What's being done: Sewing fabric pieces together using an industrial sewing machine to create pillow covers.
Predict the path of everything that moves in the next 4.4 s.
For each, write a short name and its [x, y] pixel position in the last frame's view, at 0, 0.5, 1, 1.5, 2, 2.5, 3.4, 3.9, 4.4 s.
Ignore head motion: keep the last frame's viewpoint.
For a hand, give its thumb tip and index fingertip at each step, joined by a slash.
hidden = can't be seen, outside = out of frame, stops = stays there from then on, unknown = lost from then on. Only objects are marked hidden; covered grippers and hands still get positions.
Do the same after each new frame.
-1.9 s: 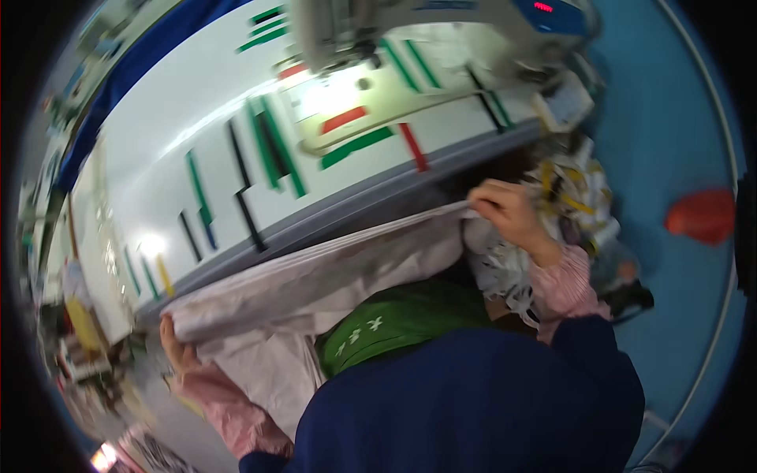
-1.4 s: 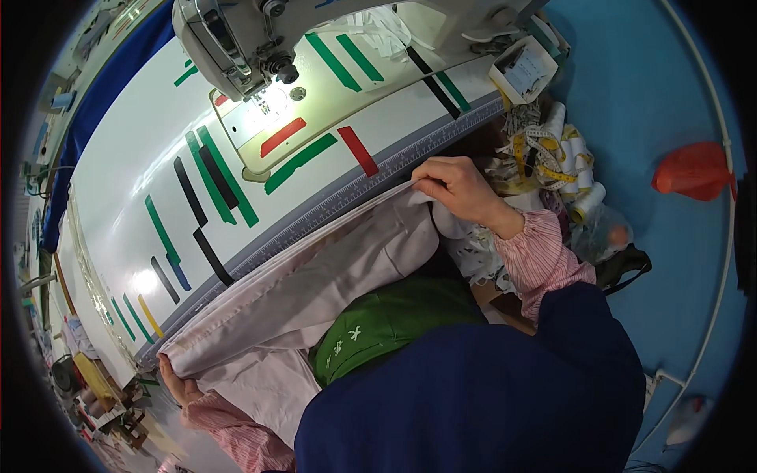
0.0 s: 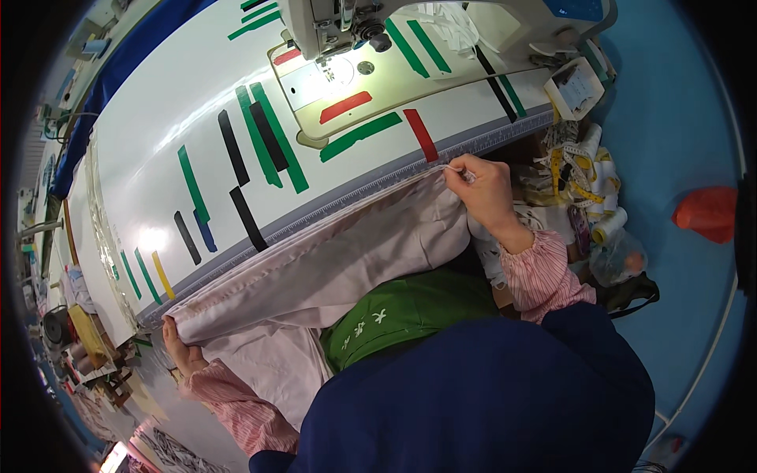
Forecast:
pale pink satin fabric: [319, 278] [375, 266] [344, 260] [431, 221] [417, 230] [411, 235] [399, 253] [411, 222] [424, 234]
thin pointed metal tool: hidden hidden hidden hidden hidden [544, 74] [433, 236] [402, 216] [588, 117]
left hand: [164, 315]/[171, 312] [369, 246]/[366, 210] [431, 229]/[429, 222] [417, 233]/[415, 235] [408, 222]/[406, 224] [405, 226]/[404, 227] [391, 221]/[390, 217] [411, 229]/[415, 222] [390, 214]/[390, 209]
right hand: [449, 171]/[452, 167] [441, 208]/[441, 202] [448, 223]/[449, 217] [570, 76]/[568, 80] [551, 71]/[548, 81] [543, 59]/[545, 65] [468, 259]/[457, 242] [439, 253]/[430, 231] [593, 124]/[597, 104]

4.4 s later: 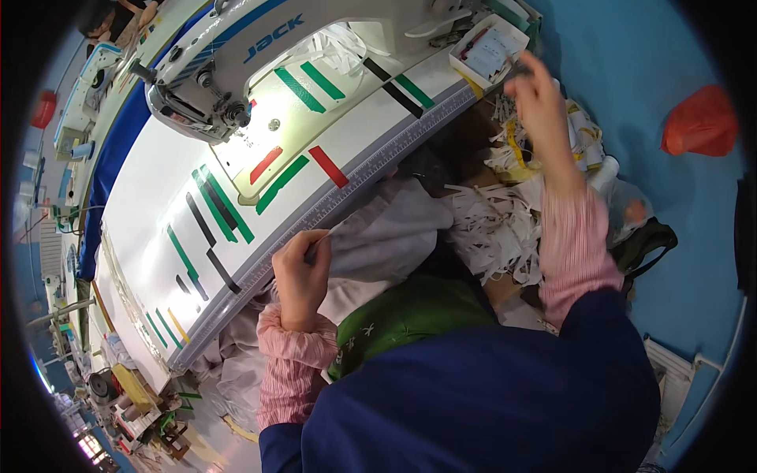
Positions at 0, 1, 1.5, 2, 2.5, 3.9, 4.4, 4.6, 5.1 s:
pale pink satin fabric: [361, 248] [299, 260] [287, 234] [283, 234] [293, 237] [278, 246] [283, 241] stops
left hand: [323, 239]/[323, 234] [237, 220]/[240, 215] [244, 192]/[242, 181] [243, 200]/[251, 178] [249, 196]/[258, 177] [247, 203]/[257, 184] [246, 203]/[256, 184] [246, 203]/[255, 185] [255, 202]/[251, 197]
right hand: [518, 78]/[517, 55] [301, 196]/[296, 182] [302, 169]/[290, 164] [327, 187]/[308, 177] [467, 225]/[452, 214] [295, 205]/[285, 188] [302, 187]/[299, 181] [300, 183]/[301, 177] [301, 171]/[300, 165]

